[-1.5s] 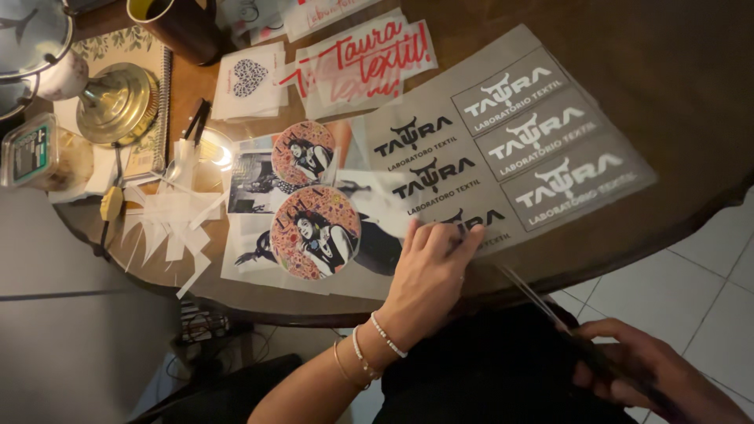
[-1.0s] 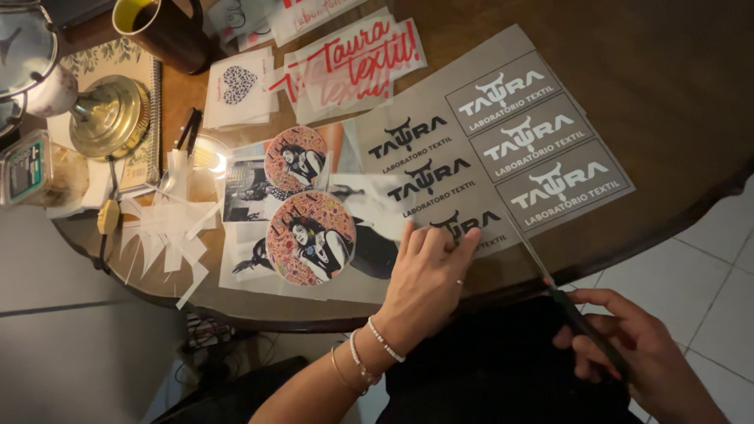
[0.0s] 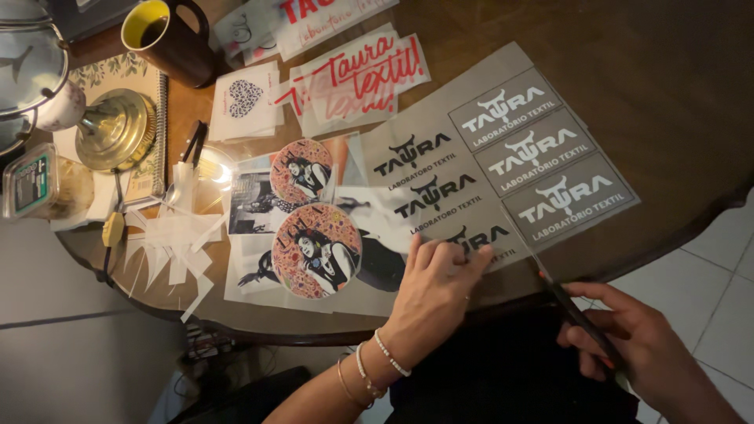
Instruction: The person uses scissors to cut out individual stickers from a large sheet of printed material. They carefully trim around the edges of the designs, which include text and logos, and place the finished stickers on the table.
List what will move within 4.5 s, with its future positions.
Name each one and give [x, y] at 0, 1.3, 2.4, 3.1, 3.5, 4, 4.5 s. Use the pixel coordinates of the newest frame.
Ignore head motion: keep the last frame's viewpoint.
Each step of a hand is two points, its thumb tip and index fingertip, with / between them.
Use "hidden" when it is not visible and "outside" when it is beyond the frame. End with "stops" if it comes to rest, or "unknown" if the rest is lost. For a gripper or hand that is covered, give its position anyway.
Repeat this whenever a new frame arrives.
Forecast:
black-handled scissors: [560, 294] [541, 242] [523, 201] [510, 180] [503, 164] [555, 138] [602, 115]
black TAURA logo sticker: [413, 155] [413, 155] [413, 155] [413, 155] [413, 155] [457, 129] [365, 31]
black TAURA logo sticker: [435, 198] [435, 198] [435, 198] [435, 198] [435, 198] [436, 194] [347, 126]
black TAURA logo sticker: [471, 244] [471, 244] [471, 244] [471, 244] [471, 244] [438, 246] [398, 230]
left hand: [460, 275]/[487, 248] [485, 279]/[507, 265] [486, 286]/[510, 272] [487, 292]/[512, 276] [497, 298]/[515, 278] [393, 199]/[383, 165] [335, 108]/[339, 56]
right hand: [569, 330]/[559, 292] [546, 273]/[541, 239] [525, 227]/[521, 201] [509, 208]/[507, 182] [498, 188]/[499, 169] [523, 192]/[555, 126] [596, 156]/[605, 128]

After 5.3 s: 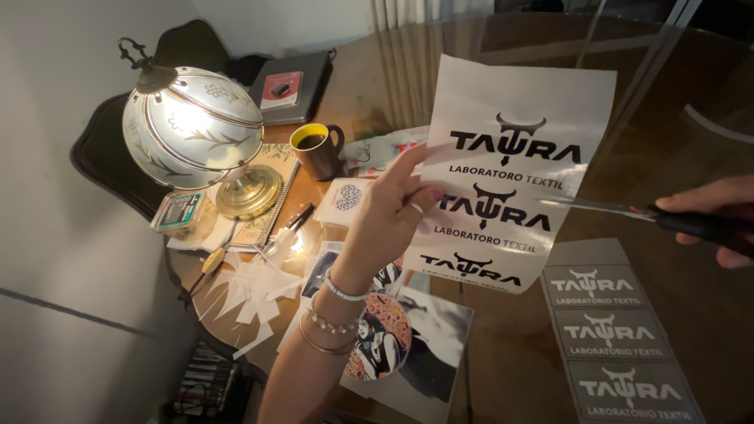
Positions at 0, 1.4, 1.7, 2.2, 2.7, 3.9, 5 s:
black-handled scissors: [666, 219] [629, 205] [610, 202] [578, 216] [580, 221] [661, 268] [636, 189]
black TAURA logo sticker: [515, 144] [534, 141] [525, 144] [514, 164] [488, 170] [534, 172] [537, 169]
black TAURA logo sticker: [492, 214] [510, 216] [508, 214] [512, 232] [509, 230] [534, 222] [512, 187]
black TAURA logo sticker: [471, 272] [490, 272] [489, 268] [482, 264] hidden [534, 261] [491, 241]
left hand: [436, 193]/[439, 152] [451, 194]/[457, 152] [457, 194]/[457, 157] [467, 213]/[467, 176] [466, 213]/[484, 188] [502, 208]/[501, 202] [456, 217]/[474, 201]
right hand: [719, 266]/[665, 203] [681, 237]/[625, 192] [656, 219]/[607, 197] [619, 242]/[573, 206] [617, 249]/[574, 211] [692, 292]/[659, 255] [633, 237]/[645, 181]

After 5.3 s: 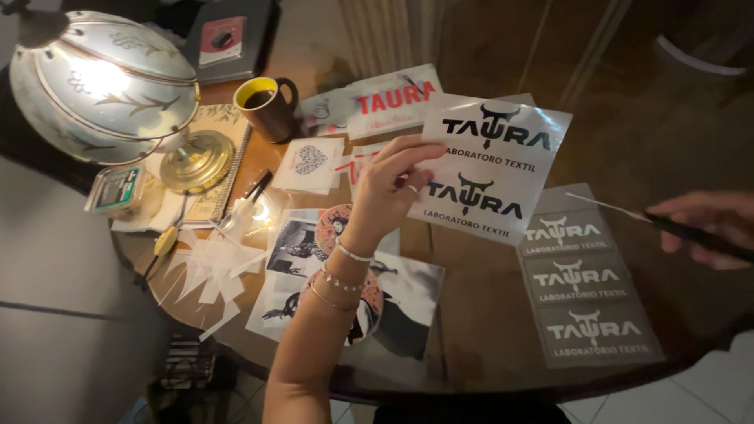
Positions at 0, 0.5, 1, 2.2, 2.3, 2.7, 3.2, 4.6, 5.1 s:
black-handled scissors: [660, 221] [616, 206] [601, 207] [665, 225] [686, 237] [744, 289] [738, 306] [709, 338] [666, 305]
black TAURA logo sticker: [496, 135] [508, 140] [524, 150] [544, 126] [533, 113] [497, 118] hidden hidden hidden
black TAURA logo sticker: [471, 203] [486, 209] [500, 221] [517, 200] [517, 185] [508, 162] [501, 120] [505, 126] [505, 126]
white TAURA logo sticker: [594, 331] [594, 331] [594, 331] [594, 331] [594, 331] [594, 331] [594, 331] [620, 165] [613, 168]
white TAURA logo sticker: [576, 278] [576, 278] [576, 278] [576, 278] [576, 278] [576, 278] [576, 278] [537, 215] [534, 222]
white TAURA logo sticker: [563, 232] [563, 232] [563, 232] [563, 232] [563, 232] [563, 232] [563, 232] [484, 227] [482, 256]
left hand: [426, 173]/[444, 154] [436, 180]/[454, 160] [450, 186]/[468, 169] [480, 173]/[494, 138] [480, 164]/[492, 130] [470, 148]/[472, 127] [459, 110]/[469, 93] [507, 162]/[507, 172] [504, 173]/[516, 154]
right hand: [693, 222]/[649, 210] [657, 232]/[617, 196] [639, 227]/[595, 201] [694, 232]/[652, 213] [713, 239]/[672, 224] outside/[735, 271] outside/[740, 287] [746, 390]/[702, 324] [682, 351]/[659, 285]

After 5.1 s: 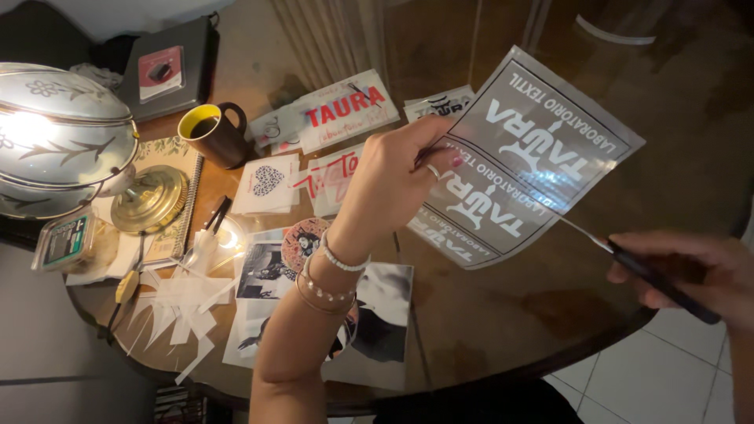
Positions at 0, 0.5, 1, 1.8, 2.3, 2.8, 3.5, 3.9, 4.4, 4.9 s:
black-handled scissors: [624, 257] [626, 254] [617, 251] [590, 232] [589, 227] [594, 230] [643, 239] [663, 220] [609, 237] [611, 238]
white TAURA logo sticker: [548, 135] [543, 136] [537, 143] [544, 148] [557, 148] [496, 132] [502, 133] [504, 130] [511, 135] [504, 152]
white TAURA logo sticker: [489, 198] [487, 200] [484, 210] [500, 225] [512, 230] [516, 231] [495, 240] [492, 255] [508, 275] [509, 273]
white TAURA logo sticker: [448, 239] [448, 238] [441, 256] [463, 262] [476, 270] [475, 264] [450, 260] [451, 278] [453, 304] [456, 299]
left hand: [454, 156]/[461, 136] [444, 160]/[453, 145] [443, 169]/[456, 148] [462, 179]/[465, 161] [472, 185]/[485, 161] [468, 183]/[501, 159] [473, 197]/[506, 166] [467, 200]/[509, 165] [463, 210]/[521, 171] [480, 211]/[524, 178]
right hand: [645, 297]/[616, 239] [649, 298]/[619, 238] [649, 279]/[612, 233] [621, 264]/[588, 216] [610, 263]/[583, 210] [615, 265]/[586, 213] [655, 270]/[623, 214] [655, 190]/[634, 220] [626, 284]/[595, 220] [630, 286]/[596, 220]

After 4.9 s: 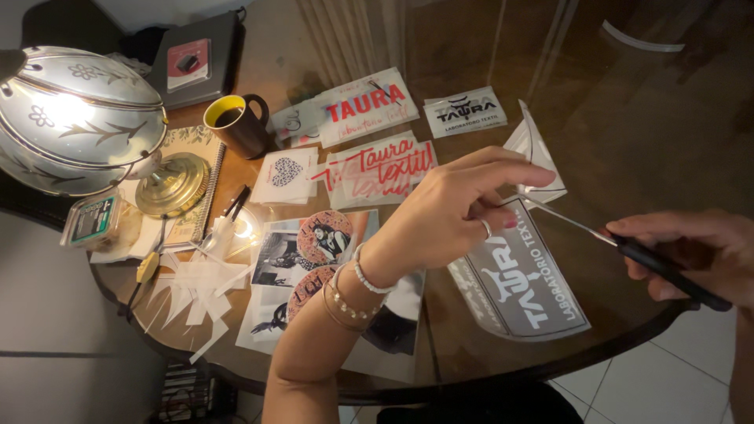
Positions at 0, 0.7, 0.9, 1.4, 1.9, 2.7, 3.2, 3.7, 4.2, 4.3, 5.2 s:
black-handled scissors: [630, 249] [641, 201] [568, 204] [570, 119] [543, 127] [647, 105] [668, 215] [648, 249] [647, 243] [648, 243] [631, 239]
white TAURA logo sticker: [534, 153] [536, 211] [521, 209] [495, 140] [502, 145] stops
white TAURA logo sticker: [527, 277] [458, 299] [459, 280] [404, 162] [467, 186] [522, 175] [505, 134] [542, 141] [536, 145] [536, 145] [554, 158]
white TAURA logo sticker: [471, 300] [420, 297] [408, 296] [395, 198] [443, 228] [500, 221] [474, 199] [490, 211] [485, 220] [489, 219] [502, 229]
left hand: [500, 214]/[547, 182] [478, 248]/[500, 261] [451, 221]/[494, 225] [340, 171]/[368, 155] [425, 154]/[446, 155] [459, 206]/[475, 158] [423, 179]/[464, 127] [442, 175]/[480, 141] [436, 181]/[466, 147] [436, 181]/[466, 147] [455, 197]/[490, 162]
right hand: [648, 299]/[616, 230] [619, 261]/[610, 173] [547, 205]/[545, 174] [538, 136]/[562, 128] [518, 164]/[527, 131] [578, 136]/[622, 103] [686, 239]/[653, 189] [687, 246]/[632, 233] [694, 253]/[631, 229] [697, 250]/[631, 230] [666, 255]/[617, 227]

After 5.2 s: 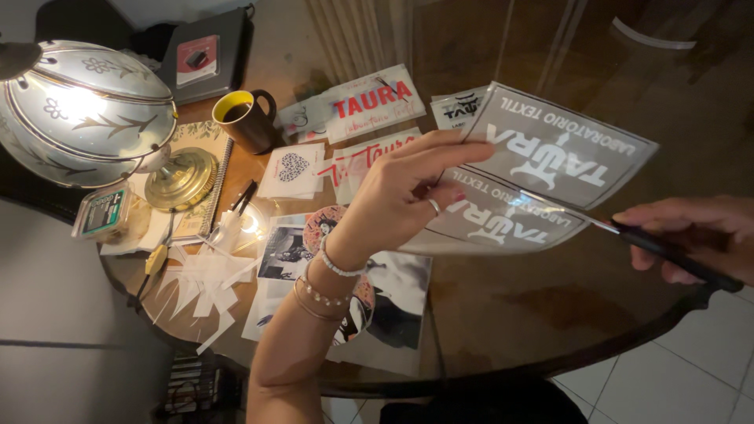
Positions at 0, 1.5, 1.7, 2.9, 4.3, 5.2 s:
black-handled scissors: [633, 236] hidden [590, 232] [579, 101] [561, 245] [563, 232]
white TAURA logo sticker: [554, 151] [535, 181] [525, 234] hidden hidden hidden
white TAURA logo sticker: [501, 221] [487, 269] [492, 284] [481, 170] [481, 144] [501, 157]
left hand: [456, 190]/[490, 155] [466, 213]/[522, 201] [474, 240]/[538, 238] [462, 177]/[432, 189] [480, 167]/[482, 131] [496, 177]/[503, 141]
right hand: [668, 252]/[619, 223] [729, 291]/[708, 238] [578, 251]/[562, 200] [533, 150]/[587, 81] [556, 294]/[557, 229] [556, 268]/[563, 207]

